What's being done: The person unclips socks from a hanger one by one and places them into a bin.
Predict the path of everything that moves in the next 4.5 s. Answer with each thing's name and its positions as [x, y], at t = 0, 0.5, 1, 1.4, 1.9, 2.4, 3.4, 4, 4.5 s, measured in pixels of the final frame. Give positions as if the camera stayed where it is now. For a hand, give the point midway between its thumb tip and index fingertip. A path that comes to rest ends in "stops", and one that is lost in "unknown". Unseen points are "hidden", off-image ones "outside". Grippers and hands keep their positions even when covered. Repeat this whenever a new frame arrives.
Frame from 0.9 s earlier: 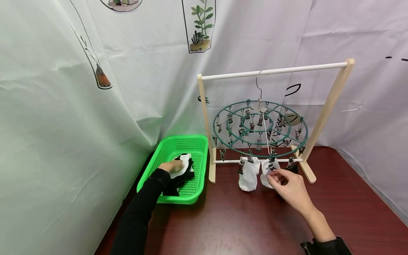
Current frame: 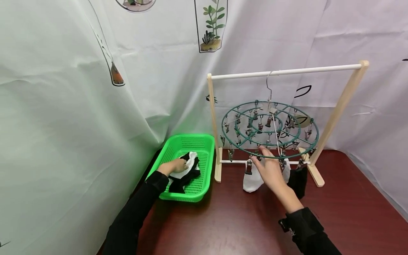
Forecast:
white sock: [252, 178] [252, 178] [249, 179] [244, 177] [244, 177] [246, 179] [192, 159] [191, 161] [189, 163]
left hand: [189, 168] [214, 165] [252, 173] [248, 173] [247, 174] [250, 175] [201, 147] [192, 155] [189, 160]
right hand: [258, 153] [259, 156] [259, 157] [264, 157] [268, 162] [269, 161] [272, 164] stops

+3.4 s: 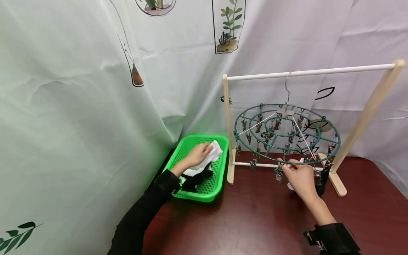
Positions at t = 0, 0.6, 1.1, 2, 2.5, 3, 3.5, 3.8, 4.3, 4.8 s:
white sock: [205, 159] [204, 161] [202, 163] [202, 163] [197, 164] stops
left hand: [215, 148] [205, 156] [202, 160] [202, 157] [280, 155] [274, 162] [260, 154] [251, 149] [247, 144] [245, 139]
right hand: [288, 169] [288, 170] [286, 169] [279, 165] [277, 165] [275, 177] [272, 186] [272, 190] [294, 189] [284, 173]

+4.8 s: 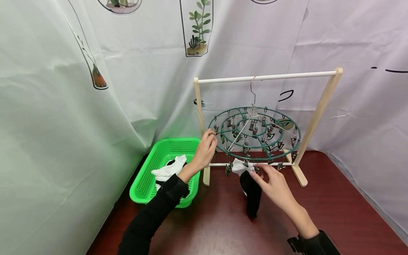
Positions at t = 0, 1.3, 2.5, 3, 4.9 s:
black sock: [252, 193] [252, 193] [237, 193] [226, 194] [174, 171]
left hand: [218, 141] [238, 183] [242, 188] [232, 191] [180, 174]
right hand: [255, 171] [253, 174] [262, 179] [267, 178] [267, 178]

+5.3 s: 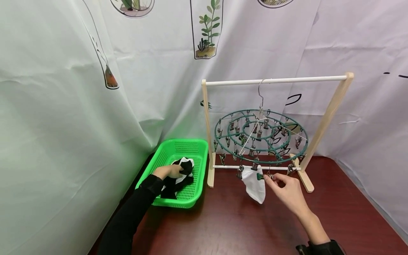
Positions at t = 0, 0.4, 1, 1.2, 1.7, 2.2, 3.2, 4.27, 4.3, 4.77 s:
white sock: [254, 184] [254, 184] [254, 184] [254, 184] [254, 184] [254, 184] [254, 184] [239, 188] [238, 188] [236, 183]
right hand: [272, 183] [272, 184] [270, 182] [271, 179] [272, 177] [265, 169] [247, 164] [250, 164] [250, 164] [253, 167]

